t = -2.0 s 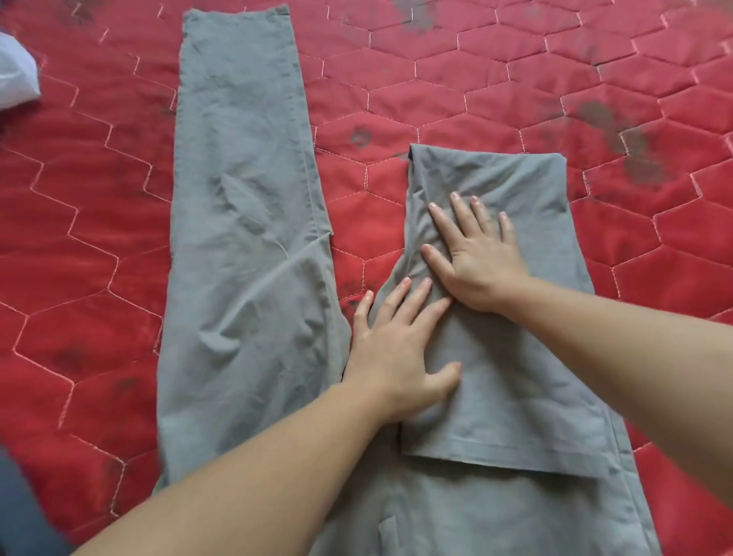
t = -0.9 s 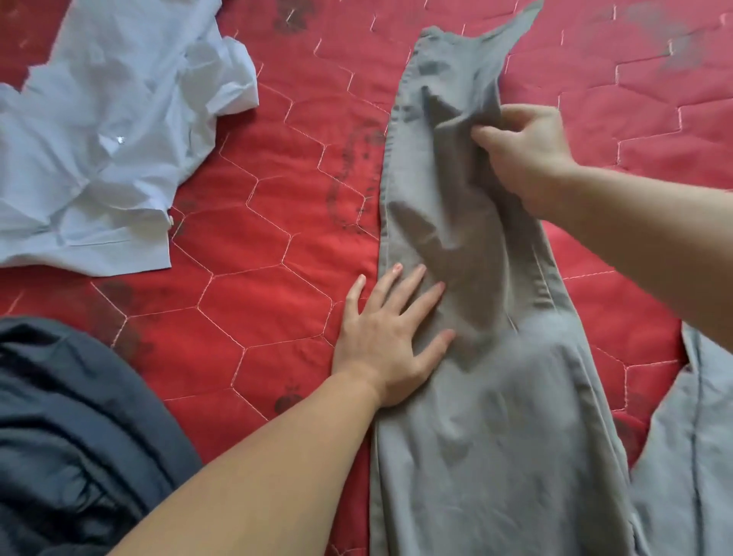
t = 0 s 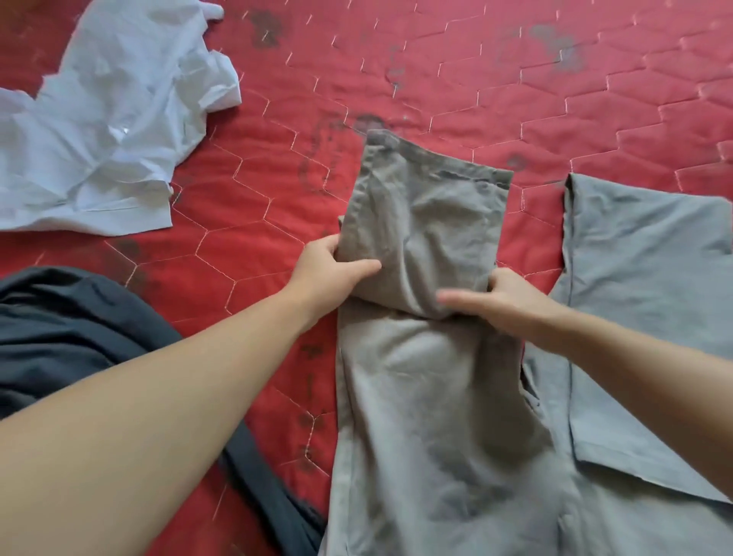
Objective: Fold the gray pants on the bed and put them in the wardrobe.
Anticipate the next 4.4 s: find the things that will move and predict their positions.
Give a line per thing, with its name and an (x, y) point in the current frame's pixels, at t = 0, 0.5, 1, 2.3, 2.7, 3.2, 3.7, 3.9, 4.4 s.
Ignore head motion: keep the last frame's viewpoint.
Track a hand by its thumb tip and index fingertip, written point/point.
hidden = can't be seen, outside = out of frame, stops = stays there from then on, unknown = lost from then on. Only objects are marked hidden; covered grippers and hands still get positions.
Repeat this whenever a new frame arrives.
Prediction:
gray pants: (493, 390) (534, 458) (544, 470) (491, 386) (502, 387) (514, 410) (521, 417) stops
left hand: (377, 264)/(372, 247) (343, 405)/(361, 415) (366, 361)/(371, 365) (337, 211)/(342, 217) (350, 219)/(346, 229) (368, 300)/(349, 285) (471, 448)/(462, 386) outside/(496, 531) outside
right hand: (437, 300)/(437, 298) (521, 426)/(498, 419) (500, 502)/(475, 503) (437, 189)/(433, 199) (426, 210)/(439, 220) (449, 300)/(453, 290) (486, 443)/(489, 378) outside/(541, 542) outside

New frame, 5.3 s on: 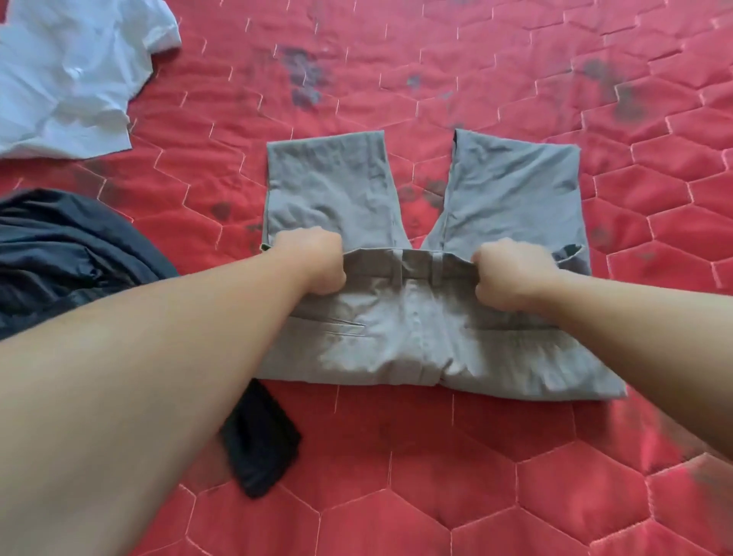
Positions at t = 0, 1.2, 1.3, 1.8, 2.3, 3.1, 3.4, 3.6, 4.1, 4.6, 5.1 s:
gray pants: (424, 281) (422, 271) (422, 271) (422, 271) (416, 266) (346, 256) (349, 259) (353, 261) (342, 252) outside (408, 247)
left hand: (330, 267)/(331, 256) (378, 331)/(377, 289) (351, 345)/(349, 303) (435, 391)/(457, 333) (470, 262)/(469, 284) (297, 299)/(286, 305) (273, 328)/(251, 325) (288, 333)/(277, 339) (246, 269)/(280, 276) unknown
right hand: (483, 279)/(477, 273) (416, 313)/(424, 275) (437, 342)/(441, 302) (536, 363)/(577, 336) (488, 286)/(531, 251) (268, 394)/(255, 345) (352, 331)/(381, 284) (371, 311)/(414, 302) (391, 258)/(372, 271) unknown

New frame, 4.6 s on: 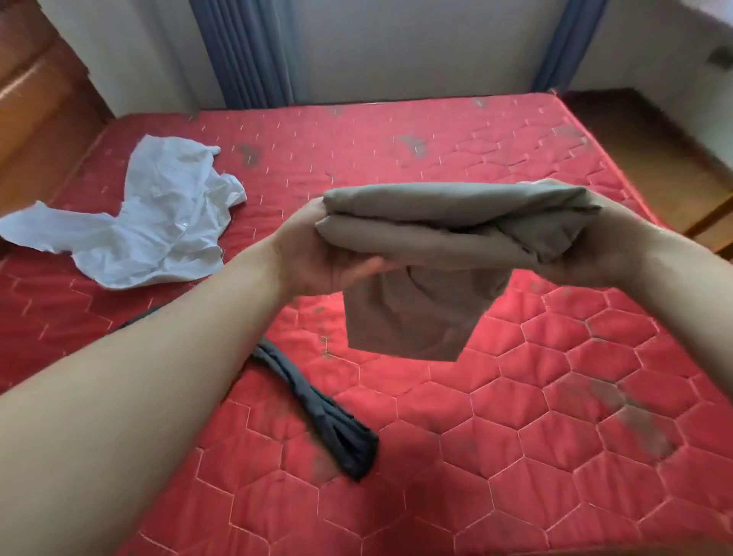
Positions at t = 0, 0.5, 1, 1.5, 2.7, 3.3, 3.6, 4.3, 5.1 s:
gray pants: (441, 241) (428, 309) (412, 322) (411, 343) (417, 353) (408, 358) (395, 336) (335, 140) hidden
left hand: (362, 216)/(392, 222) (387, 276)/(400, 281) (373, 308)/(379, 302) (359, 360)/(355, 339) (385, 327)/(359, 352) (381, 328)/(380, 351) (358, 304)/(356, 327) outside unknown
right hand: (518, 201)/(494, 204) (479, 276)/(466, 278) (450, 320)/(435, 317) (441, 373)/(448, 362) (433, 318)/(444, 341) (429, 310)/(432, 329) (420, 280)/(424, 302) outside unknown

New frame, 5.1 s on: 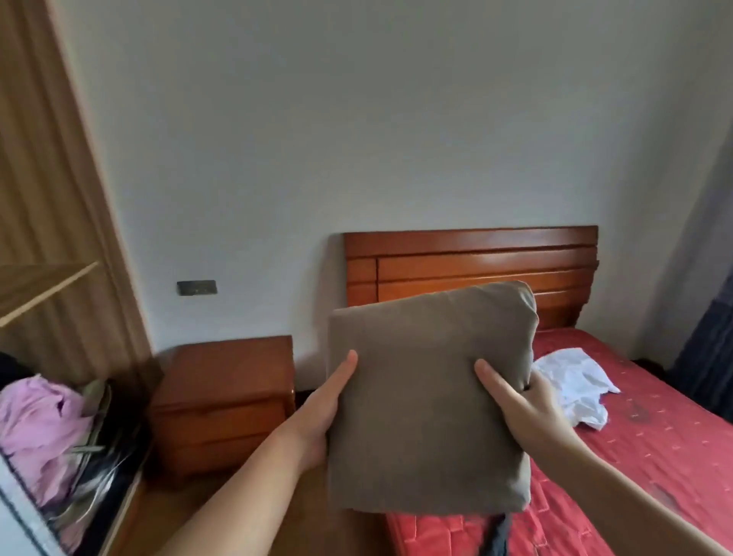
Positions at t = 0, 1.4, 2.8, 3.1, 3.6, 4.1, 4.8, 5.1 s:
gray pants: (429, 404) (63, 372) (28, 266) outside outside outside outside outside
left hand: (362, 354)/(382, 371) outside outside outside outside outside outside outside
right hand: (471, 366)/(472, 364) (93, 280)/(120, 302) (39, 237)/(43, 244) (2, 248)/outside outside outside outside outside

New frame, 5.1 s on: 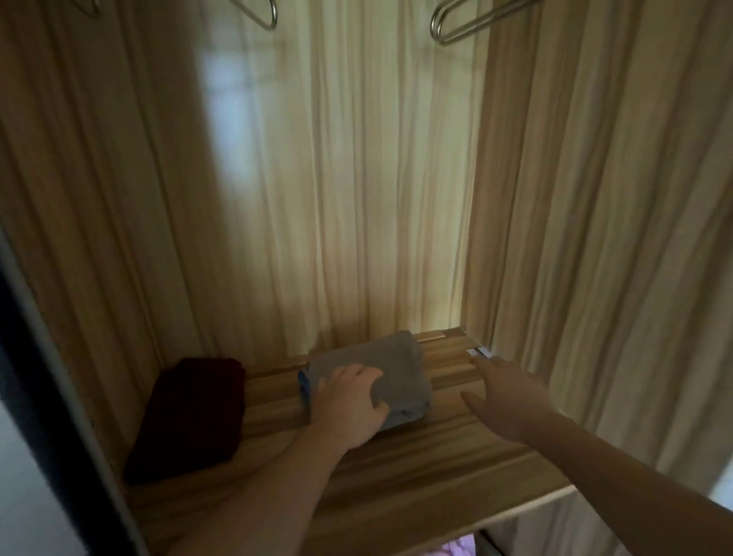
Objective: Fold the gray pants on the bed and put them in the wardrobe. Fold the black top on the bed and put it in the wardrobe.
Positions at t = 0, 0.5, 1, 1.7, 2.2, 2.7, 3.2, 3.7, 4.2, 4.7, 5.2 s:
left hand: (385, 395)/(382, 364) (481, 549)/(496, 496) unknown
right hand: (457, 386)/(466, 357) outside unknown

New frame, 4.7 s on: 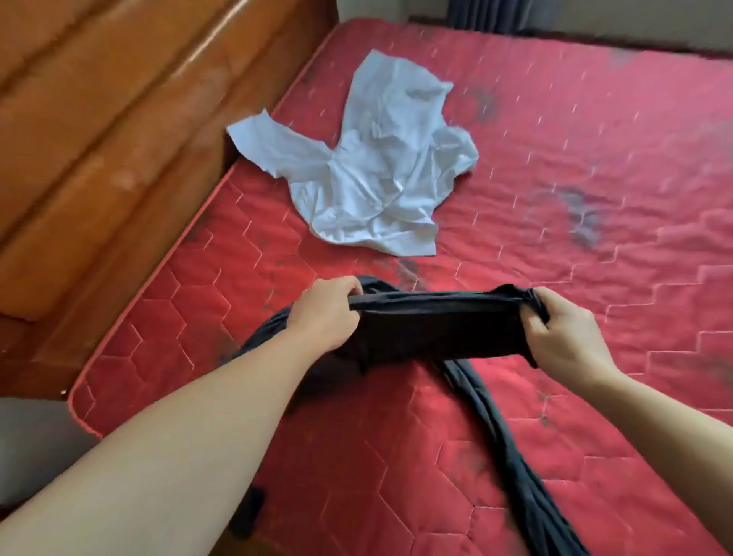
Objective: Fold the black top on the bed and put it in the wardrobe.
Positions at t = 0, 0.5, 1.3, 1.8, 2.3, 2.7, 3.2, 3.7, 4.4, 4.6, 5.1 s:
black long-sleeved top: (424, 330) outside outside outside outside outside outside outside outside outside outside

